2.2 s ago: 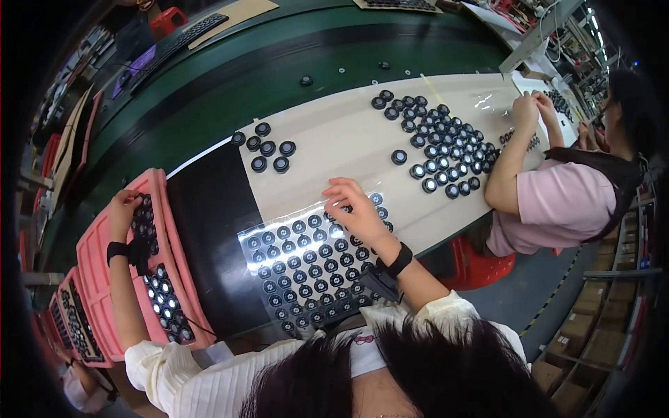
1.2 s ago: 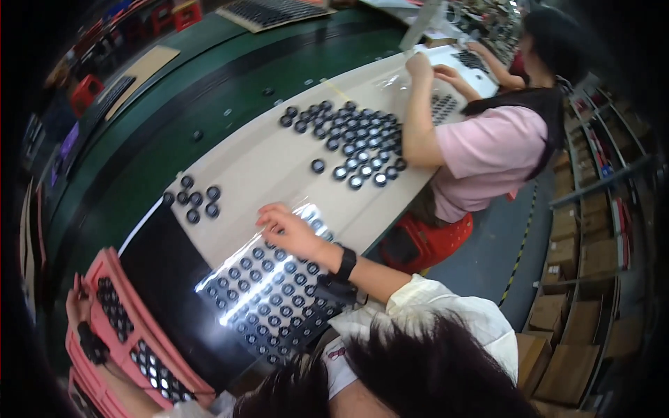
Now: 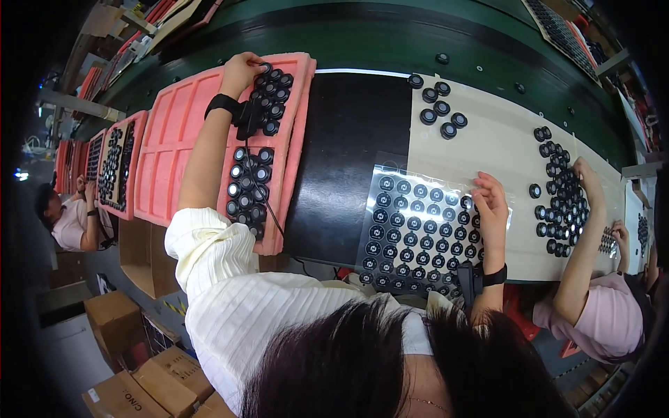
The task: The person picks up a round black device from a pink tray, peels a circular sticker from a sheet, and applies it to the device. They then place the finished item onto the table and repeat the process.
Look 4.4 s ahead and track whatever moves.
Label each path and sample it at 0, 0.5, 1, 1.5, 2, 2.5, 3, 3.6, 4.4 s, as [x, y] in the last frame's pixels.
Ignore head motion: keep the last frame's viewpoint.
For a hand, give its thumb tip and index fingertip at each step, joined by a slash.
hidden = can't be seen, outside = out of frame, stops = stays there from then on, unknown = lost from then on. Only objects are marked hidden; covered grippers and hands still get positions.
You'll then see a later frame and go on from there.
clear sheet of round stickers: [426, 232] [426, 232] [426, 232] [445, 240] [477, 267] [434, 219] [430, 202] [435, 199] [433, 194]
left hand: [266, 63]/[262, 63] [258, 69]/[252, 64] [359, 238]/[373, 209] [365, 259]/[388, 231] [343, 171]/[342, 147] [359, 259]/[364, 255] [359, 236]/[358, 237] [373, 234]/[363, 233] [378, 224]/[361, 226]
right hand: [476, 193]/[477, 182] [466, 193]/[469, 180] [514, 204]/[519, 188] [508, 194]/[502, 192] [561, 300]/[559, 294] [472, 270]/[471, 264] [470, 253]/[471, 249] [474, 242]/[475, 235] [470, 232]/[488, 240]

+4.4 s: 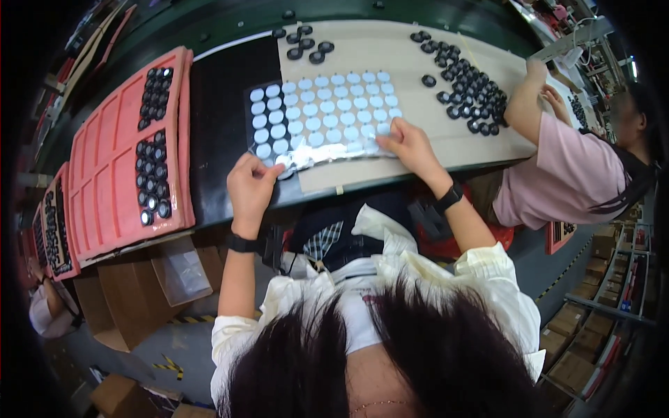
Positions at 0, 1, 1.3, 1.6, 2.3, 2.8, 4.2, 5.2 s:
clear sheet of round stickers: [322, 119] [327, 127] [325, 128] [327, 132] [321, 147] [328, 156] [335, 126] [335, 126]
round black device: [294, 53] [294, 53] [294, 53] [294, 53] [294, 53] [294, 53] [289, 44] [351, 57]
round black logo sticker: hidden hidden hidden hidden hidden hidden [365, 54] [348, 60]
left hand: [278, 165]/[261, 174] [333, 198]/[322, 157] [286, 208]/[268, 174] [258, 191]/[245, 171] [211, 85]/[219, 88] [303, 90]/[278, 82] [296, 53]/[293, 43] [352, 77]/[342, 41]
right hand: [378, 142]/[400, 141] [348, 197]/[341, 160] [395, 175]/[398, 139] [425, 161]/[430, 131] [403, 64]/[386, 32] [313, 98]/[319, 94] [368, 52]/[384, 13] [374, 34]/[365, 11]

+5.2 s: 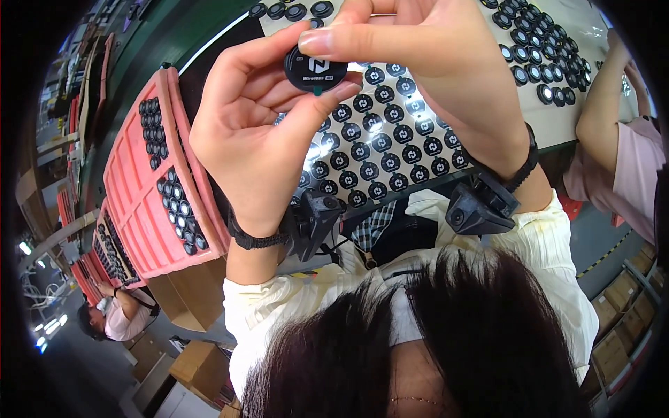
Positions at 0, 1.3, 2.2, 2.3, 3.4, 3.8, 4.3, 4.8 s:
round black device: [315, 67] hidden [284, 166] [286, 175] [297, 189] [296, 198] hidden hidden
round black device: [315, 23] [315, 23] [323, 109] [319, 115] [332, 142] [327, 151] [220, 197] [145, 168]
round black logo sticker: hidden [424, 25] [347, 113] [341, 118] [339, 135] [328, 132] hidden hidden
left hand: [337, 87]/[299, 31] [297, 22]/[279, 29] [350, 121]/[292, 79] [344, 118]/[282, 83] [359, 134]/[301, 102] [352, 137]/[294, 110] [258, 183]/[232, 159] [152, 167]/[148, 154]
right hand: [325, 20]/outside [428, 35]/[437, 13] [366, 96]/[367, 98] [354, 98]/[351, 101] [343, 114]/[350, 123] [330, 120]/[337, 128] [370, 118]/[382, 40] [426, 100]/[433, 45]

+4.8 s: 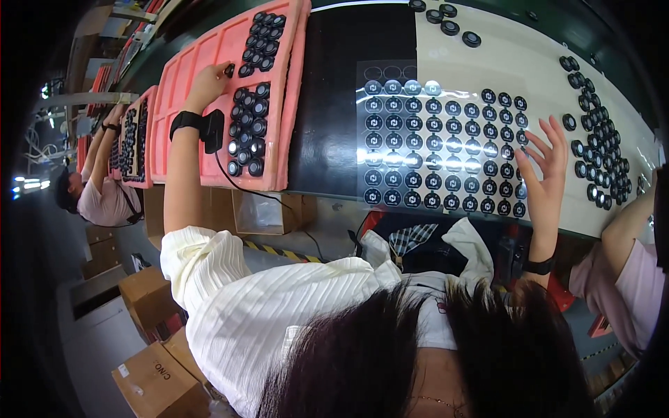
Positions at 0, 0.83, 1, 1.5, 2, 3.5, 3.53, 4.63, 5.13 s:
round black device: hidden [203, 71] [204, 72] [209, 77] [214, 82] stops
round black device: [450, 27] [450, 27] [450, 27] [450, 27] [450, 27] [450, 24] [452, 23] [515, 76] [508, 94]
round black logo sticker: hidden hidden hidden hidden hidden [516, 83] [520, 82] [490, 78] [485, 95]
left hand: [228, 77]/[230, 64] [204, 67]/[208, 60] [213, 68]/[217, 54] [215, 83]/[212, 71] [389, 61]/[362, 47] [450, 40]/[455, 28] [453, 36]/[456, 26] [480, 95]/[479, 43] [474, 100]/[480, 55]
right hand: [521, 152]/[545, 118] [522, 149]/[535, 123] [521, 147]/[532, 123] [494, 120]/[494, 113] [425, 82]/[429, 80] [523, 87]/[552, 40] [525, 87]/[554, 41] [522, 56]/[505, 4] [518, 65]/[546, 11]

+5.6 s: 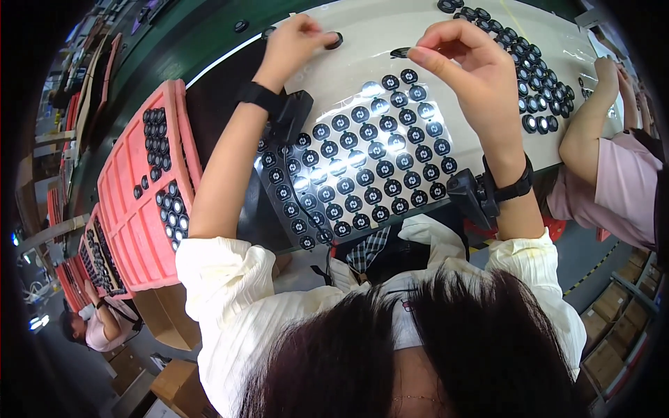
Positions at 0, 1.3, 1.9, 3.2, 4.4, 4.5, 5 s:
round black device: hidden [302, 129] [310, 131] hidden [135, 189] [133, 176] [144, 155]
round black device: [332, 40] [348, 80] [357, 89] hidden [139, 181] stops
round black logo sticker: [402, 52] [395, 71] [378, 95] hidden hidden hidden hidden
left hand: [326, 38]/[311, 31] [358, 97]/[338, 45] [360, 108]/[341, 54] [335, 165]/[337, 122] [133, 183]/[127, 165] [131, 175]/[126, 159] [144, 162]/[141, 140]
right hand: [417, 56]/[420, 41] [407, 53]/[424, 4] [391, 88]/[402, 4] [350, 140]/[347, 36] [403, 118]/[414, 63] [406, 118]/[418, 63] [413, 110]/[422, 57]

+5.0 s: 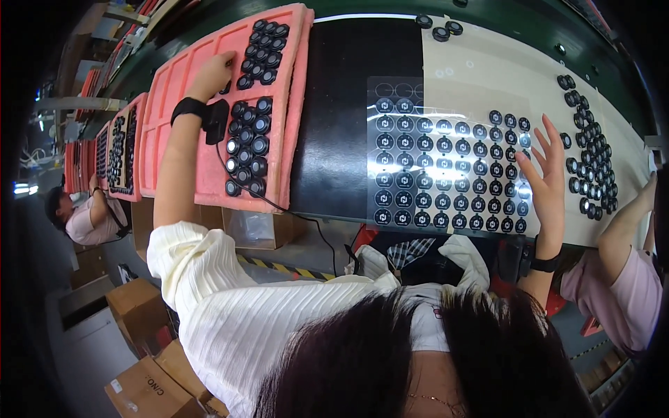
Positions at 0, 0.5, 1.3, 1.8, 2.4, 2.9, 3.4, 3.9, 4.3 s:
round black device: [423, 21] [423, 21] [423, 21] [423, 21] [423, 21] [423, 22] [455, 28] [534, 121] [546, 126]
round black logo sticker: hidden hidden hidden hidden hidden [455, 103] [509, 93] [516, 114] [508, 109]
round black logo sticker: hidden hidden hidden hidden hidden [483, 120] [533, 134] [548, 164] [543, 164]
left hand: [226, 70]/[233, 49] [213, 92]/[223, 68] [383, 91]/[361, 69] [377, 91]/[360, 70] [378, 85]/[361, 68] [415, 27]/[419, 15] [433, 10]/[442, 13] [489, 135]/[492, 75] [495, 134]/[499, 80]
right hand: [522, 153]/[544, 118] [490, 117]/[499, 70] [395, 108]/[396, 98] [383, 100]/[388, 97] [383, 96]/[390, 93] [460, 101]/[466, 100] [517, 99]/[519, 91] [528, 98]/[526, 110] [530, 94]/[527, 112]

